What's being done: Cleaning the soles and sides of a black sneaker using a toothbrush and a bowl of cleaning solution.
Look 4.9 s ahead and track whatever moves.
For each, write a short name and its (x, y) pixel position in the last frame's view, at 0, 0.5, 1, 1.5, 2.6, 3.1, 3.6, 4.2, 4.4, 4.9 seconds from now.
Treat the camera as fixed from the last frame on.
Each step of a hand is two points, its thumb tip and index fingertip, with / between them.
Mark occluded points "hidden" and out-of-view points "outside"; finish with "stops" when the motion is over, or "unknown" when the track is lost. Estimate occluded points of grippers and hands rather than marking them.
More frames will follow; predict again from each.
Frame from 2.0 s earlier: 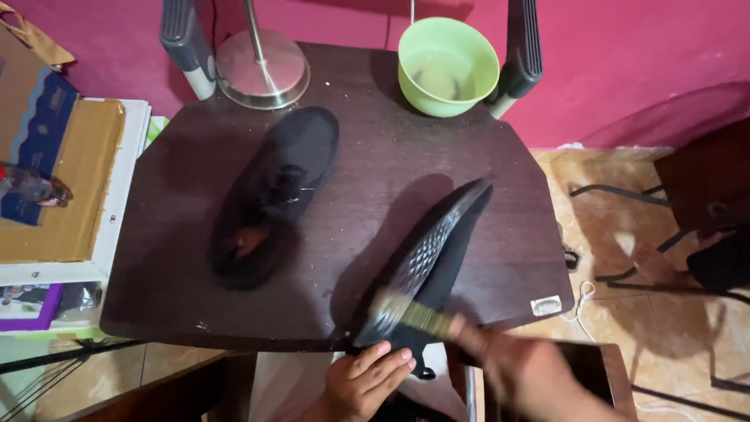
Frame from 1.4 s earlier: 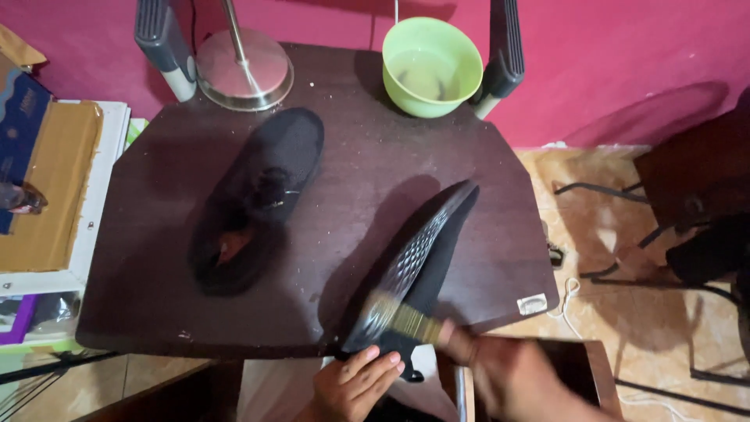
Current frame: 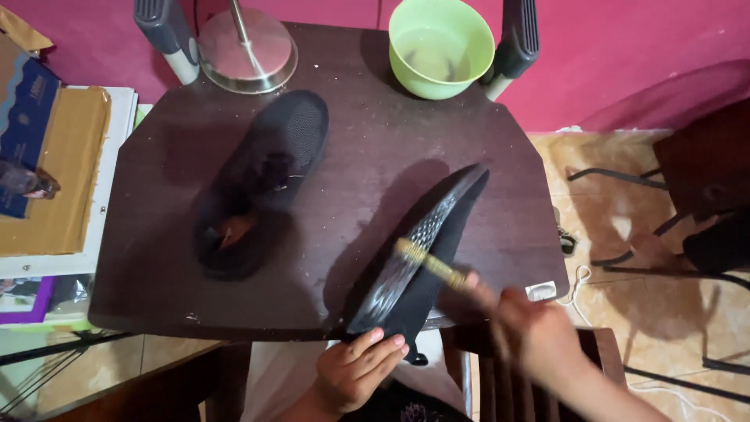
black sneaker: (417, 258) (417, 261) (417, 259) (415, 259) hidden hidden (415, 251) (389, 217) (408, 216) (393, 217)
yellow toothbrush: (443, 271) (457, 259) (452, 274) (477, 231) (495, 203) (515, 196) (529, 192) (535, 203) (466, 281) (407, 290)
right hand: (500, 317)/(474, 277) (512, 318)/(488, 272) (506, 328)/(503, 341) (520, 285)/(506, 248) (531, 245)/(523, 210) (540, 244)/(526, 225) (547, 229)/(540, 199) (554, 254)/(556, 227) (512, 313)/(505, 292) (458, 329)/(442, 298)

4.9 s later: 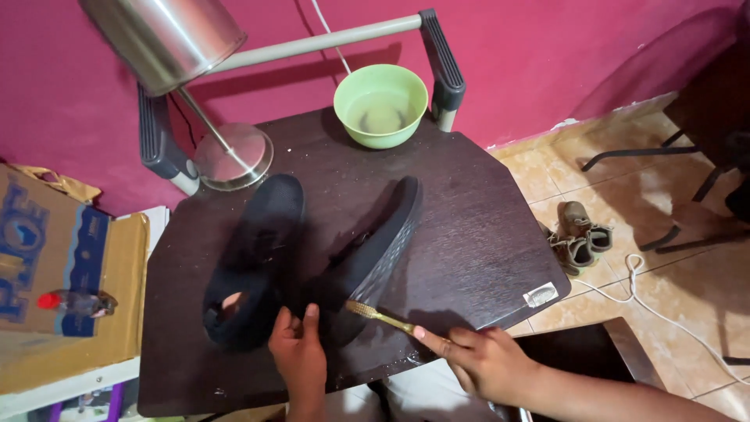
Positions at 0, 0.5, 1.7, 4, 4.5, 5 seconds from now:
black sneaker: (367, 260) (357, 266) (356, 305) hidden hidden (371, 293)
yellow toothbrush: (396, 324) (429, 248) (403, 110) (399, 118) (398, 103) (403, 111)
left hand: (309, 307)/(296, 340) (312, 313)/(312, 330) (309, 354)/(304, 376) unknown
right hand: (457, 351)/(426, 324) (473, 307)/(446, 275) (421, 111)/(423, 112) (407, 136)/(404, 129) (411, 136)/(409, 117) (421, 143)/(413, 118)

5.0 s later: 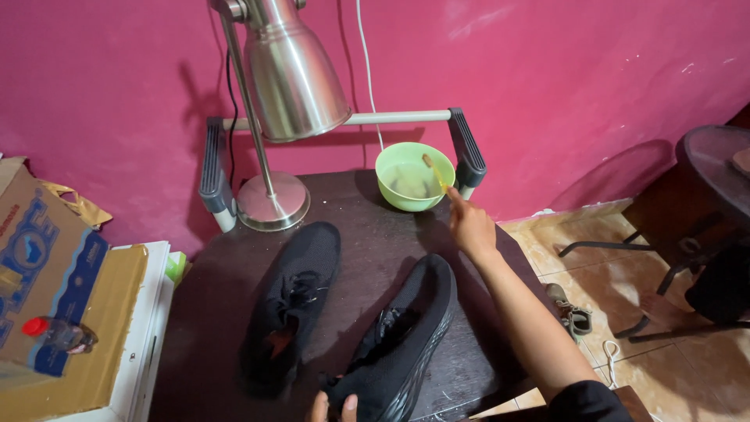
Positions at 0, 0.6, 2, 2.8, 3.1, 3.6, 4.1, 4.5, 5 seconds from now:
yellow toothbrush: (442, 181) (436, 188) (446, 194) (464, 333) outside (420, 415) (454, 343) (420, 403) (429, 410)
left hand: (352, 395)/(342, 382) (352, 397)/(339, 398) (346, 403)/outside (340, 386)/(333, 395) (338, 388)/(331, 387) stops
right hand: (456, 209)/(449, 187) (455, 223)/(443, 194) (453, 222)/(455, 191) (511, 374)/(487, 339) outside outside (525, 414)/(484, 363) outside/(447, 412) outside/(463, 418)

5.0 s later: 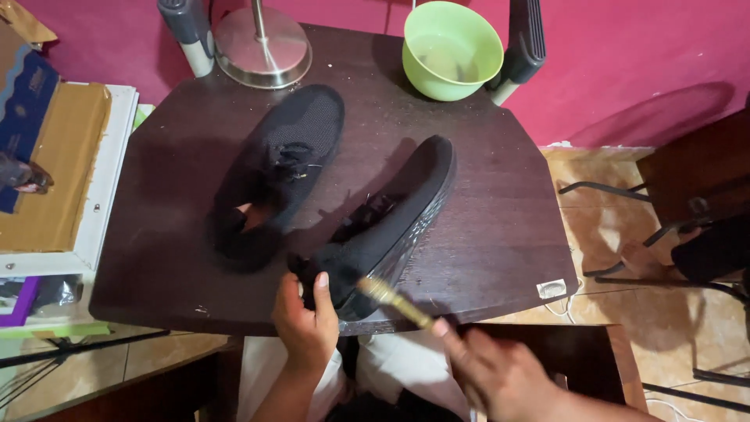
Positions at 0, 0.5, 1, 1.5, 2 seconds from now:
yellow toothbrush: (411, 313) (432, 284) (438, 276) (463, 223) (431, 247)
right hand: (456, 371)/(447, 328) (485, 357)/(466, 304) (482, 329)/(468, 294) (498, 283)/(487, 246) (473, 286)/(458, 256)

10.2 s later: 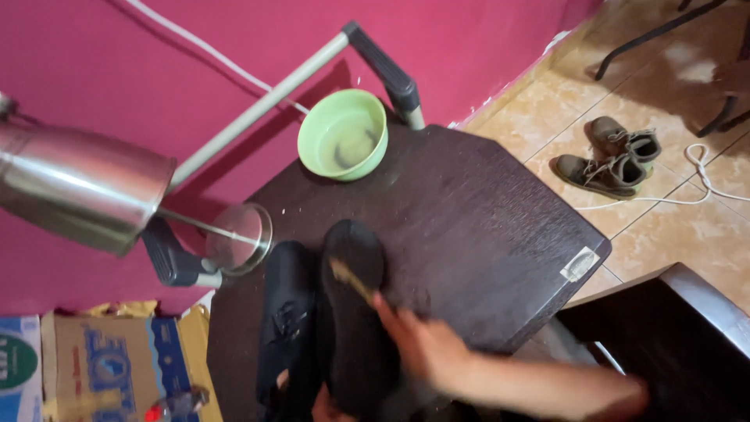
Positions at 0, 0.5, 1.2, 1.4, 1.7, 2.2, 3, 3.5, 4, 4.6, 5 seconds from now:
black sneaker: (356, 319) (361, 316) (364, 311) (370, 308) (365, 308) (370, 309) (355, 314) (372, 312) (367, 309) (360, 310) (362, 303)
yellow toothbrush: (362, 290) (363, 274) (348, 261) (373, 322) (343, 245) (340, 256) (370, 311) (363, 272) (351, 245) (352, 264) (342, 275)
left hand: (354, 393)/(330, 375) (363, 389)/(339, 371) (367, 384)/(348, 368) (368, 384)/(350, 369) (363, 383)/(354, 363) (369, 391)/(358, 365) (358, 381)/(360, 365) (372, 384)/(359, 362) (368, 387)/(354, 368) (365, 387)/(359, 369) (365, 391)/(357, 363)
right hand: (404, 339)/(377, 298) (419, 314)/(380, 277) (406, 304)/(367, 271) (437, 362)/(391, 330) (394, 284)/(360, 255) (394, 288)/(358, 262) (415, 350)/(386, 316) (397, 313)/(375, 278) (389, 286)/(364, 252) (396, 314)/(366, 272) (383, 326)/(357, 283)

